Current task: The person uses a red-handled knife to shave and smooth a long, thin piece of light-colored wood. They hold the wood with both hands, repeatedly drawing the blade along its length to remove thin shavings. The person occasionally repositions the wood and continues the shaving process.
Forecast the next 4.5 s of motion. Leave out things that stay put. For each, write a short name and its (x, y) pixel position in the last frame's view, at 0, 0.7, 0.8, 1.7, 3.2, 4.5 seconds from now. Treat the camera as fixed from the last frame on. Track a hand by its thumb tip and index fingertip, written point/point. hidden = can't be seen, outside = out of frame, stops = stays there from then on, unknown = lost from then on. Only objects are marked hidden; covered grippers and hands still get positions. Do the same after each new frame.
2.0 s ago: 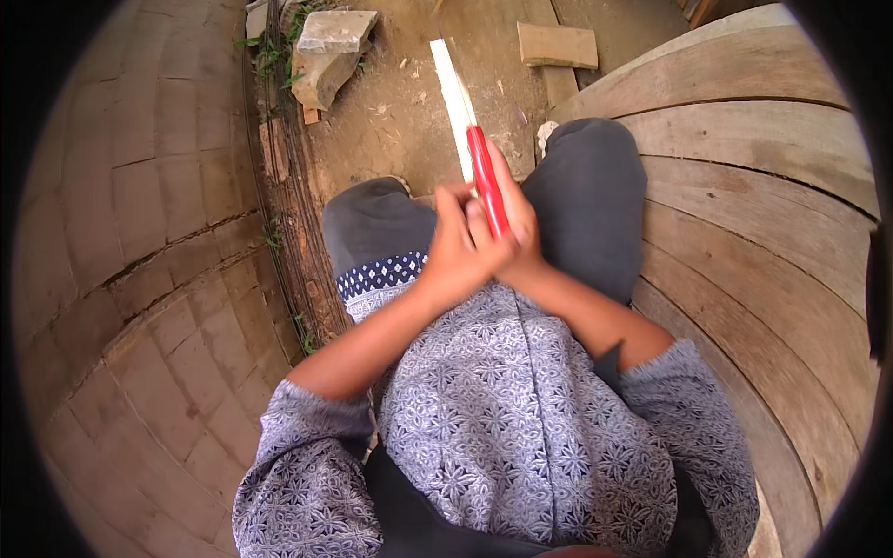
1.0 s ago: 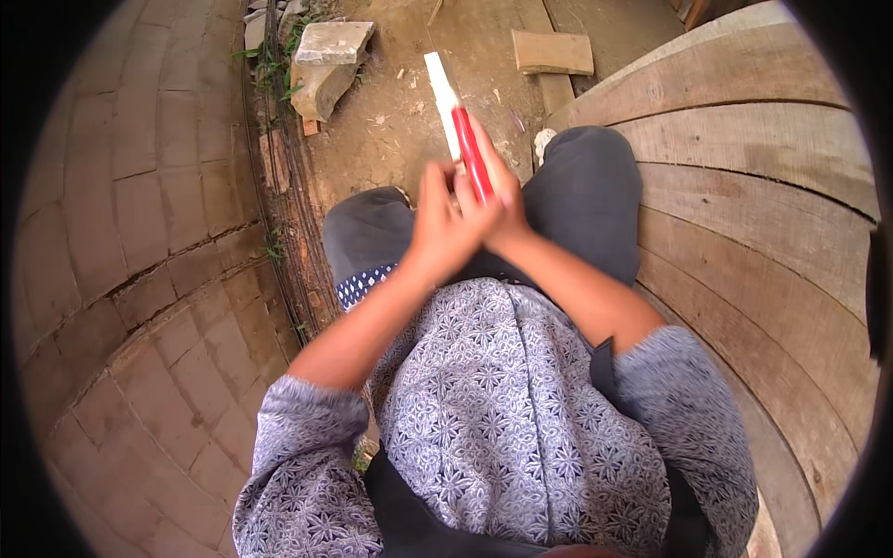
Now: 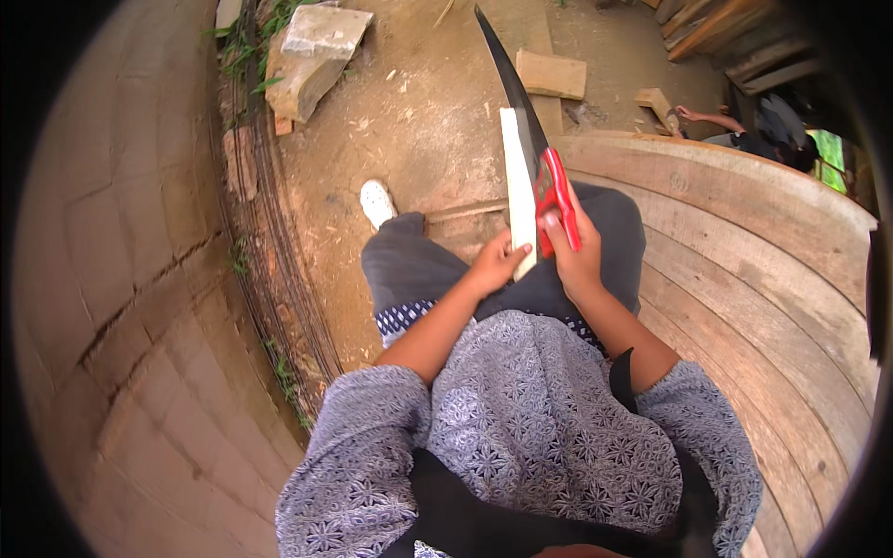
red-handled hand saw: (534, 133) (547, 66) (539, 67) (578, 183) (544, 125) (527, 45)
long thin light-colored wood strip: (520, 193) (528, 141) (526, 147) (578, 208) stops
left hand: (531, 246)/(534, 234) (545, 189)/(541, 180) (533, 183)/(531, 178) (605, 294)/(564, 232) (567, 225)/(531, 180) (566, 125)/(514, 89)
right hand: (547, 217)/(561, 181) (565, 139)/(580, 107) (554, 130)/(571, 94) (559, 245)/(578, 195) (534, 180)/(551, 139) (513, 83)/(522, 45)

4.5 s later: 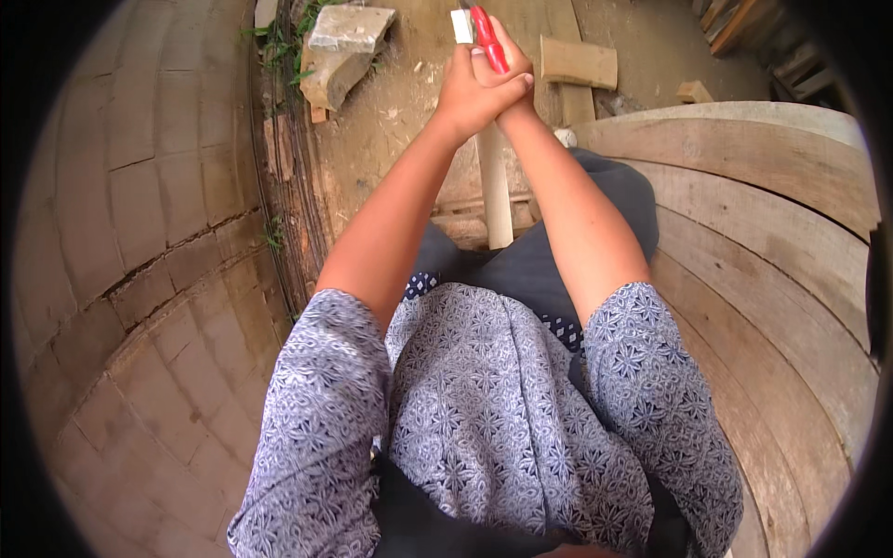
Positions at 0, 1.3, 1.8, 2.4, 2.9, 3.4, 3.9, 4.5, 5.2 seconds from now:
red-handled hand saw: (477, 14) (501, 123) (488, 15) (482, 24) (515, 149) (485, 30) (512, 118) (483, 20) (495, 52)
left hand: (526, 85)/(479, 61) (544, 240)/(505, 186) (534, 89)/(491, 66) (527, 100)/(477, 69) (555, 268)/(511, 207) (532, 108)/(484, 79) (566, 244)/(510, 181) (517, 50)/(489, 51) (549, 134)/(501, 108)
right hand: (470, 53)/(480, 17) (500, 189)/(519, 141) (485, 55)/(503, 26) (475, 68)/(494, 30) (510, 206)/(529, 159) (482, 75)/(495, 37) (509, 181)/(526, 131) (466, 46)/(491, 16) (489, 102)/(514, 59)

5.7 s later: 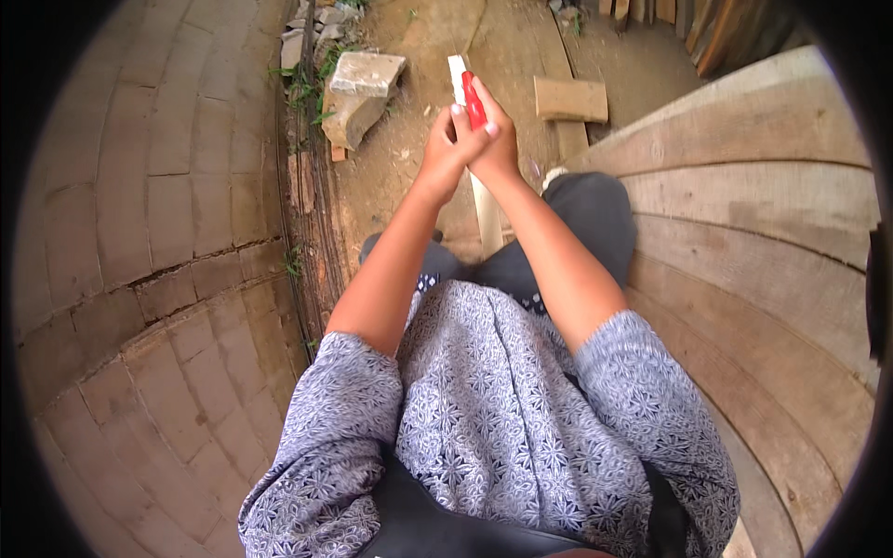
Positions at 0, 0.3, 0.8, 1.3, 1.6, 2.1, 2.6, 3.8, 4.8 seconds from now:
red-handled hand saw: (467, 77) (507, 171) (468, 50) (502, 158) (500, 152) (482, 57) (514, 180) (493, 118) (489, 101)
left hand: (498, 130)/(481, 115) (552, 284)/(519, 243) (492, 75)/(473, 75) (532, 258)/(504, 221) (542, 260)/(507, 218) (510, 106)/(493, 94) (556, 293)/(523, 244) (538, 211)/(499, 177) (531, 183)/(499, 157)
right hand: (458, 111)/(479, 82) (505, 238)/(527, 188) (452, 69)/(474, 53) (493, 214)/(517, 173) (499, 209)/(522, 169) (469, 85)/(490, 60) (511, 240)/(536, 197) (490, 168)/(509, 132) (483, 147)/(504, 115)

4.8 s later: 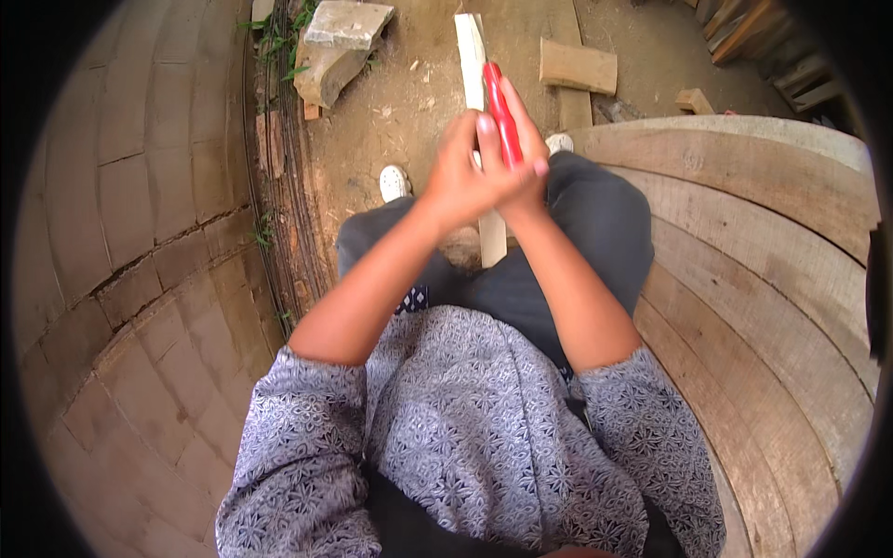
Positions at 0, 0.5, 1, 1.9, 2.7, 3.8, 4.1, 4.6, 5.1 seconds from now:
red-handled hand saw: (491, 68) (502, 100) (487, 46) (499, 61) (521, 144) (498, 66) (480, 16) (517, 146) (490, 13)
left hand: (536, 172)/(497, 136) (540, 205)/(507, 167) (531, 129)/(493, 99) (539, 165)/(500, 131) (556, 264)/(518, 217) (542, 166)/(495, 127) (522, 61)/(499, 51) (560, 264)/(517, 210) (524, 77)/(500, 60)
right hand: (480, 125)/(507, 86) (493, 155)/(519, 110) (475, 84)/(501, 51) (485, 117)/(512, 81) (513, 212)/(537, 162) (489, 117)/(516, 77) (466, 39)/(490, 19) (505, 206)/(533, 156) (471, 46)/(496, 21)

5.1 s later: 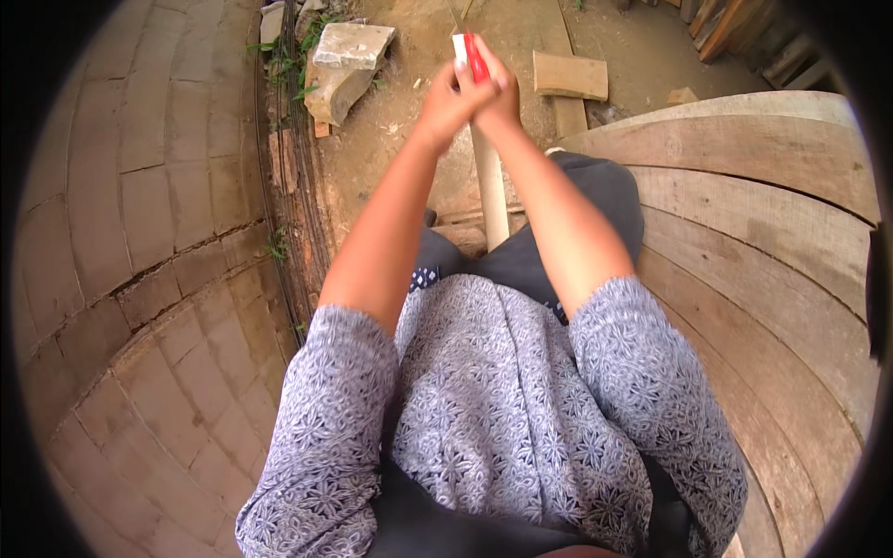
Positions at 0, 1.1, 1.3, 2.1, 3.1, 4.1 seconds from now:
red-handled hand saw: (469, 39) (485, 115) (511, 188) (497, 156) (510, 174) (506, 178)
left hand: (503, 95)/(483, 81) (532, 201)/(495, 165) (563, 314)/(519, 257) (539, 259)/(501, 213) (558, 277)/(518, 236) (552, 283)/(515, 241)
right hand: (456, 71)/(476, 45) (478, 163)/(500, 121) (511, 256)/(527, 208) (489, 211)/(509, 166) (508, 229)/(529, 181) (502, 234)/(527, 185)

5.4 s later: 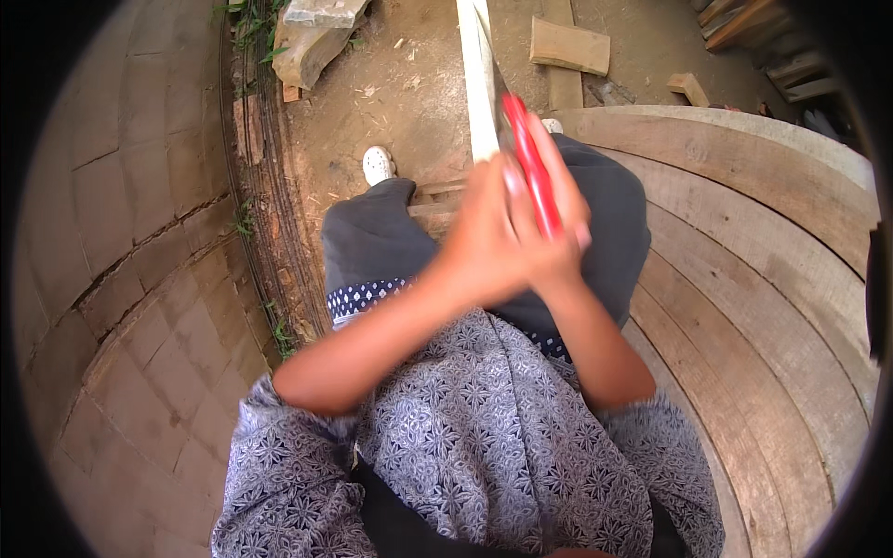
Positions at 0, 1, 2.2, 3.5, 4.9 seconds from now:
red-handled hand saw: (509, 99) (560, 214) (598, 82) (550, 56) (507, 73)
long thin light-colored wood strip: (481, 112) (481, 112) (506, 99) (468, 106) (481, 102)
left hand: (573, 235)/(522, 179) (594, 392)/(561, 322) (541, 160)/(501, 154) (499, 143)/(494, 158) (532, 176)/(490, 115)
right hand: (508, 170)/(535, 118) (554, 315)/(585, 249) (667, 268)/(699, 175) (576, 179)/(599, 122) (482, 137)/(504, 87)

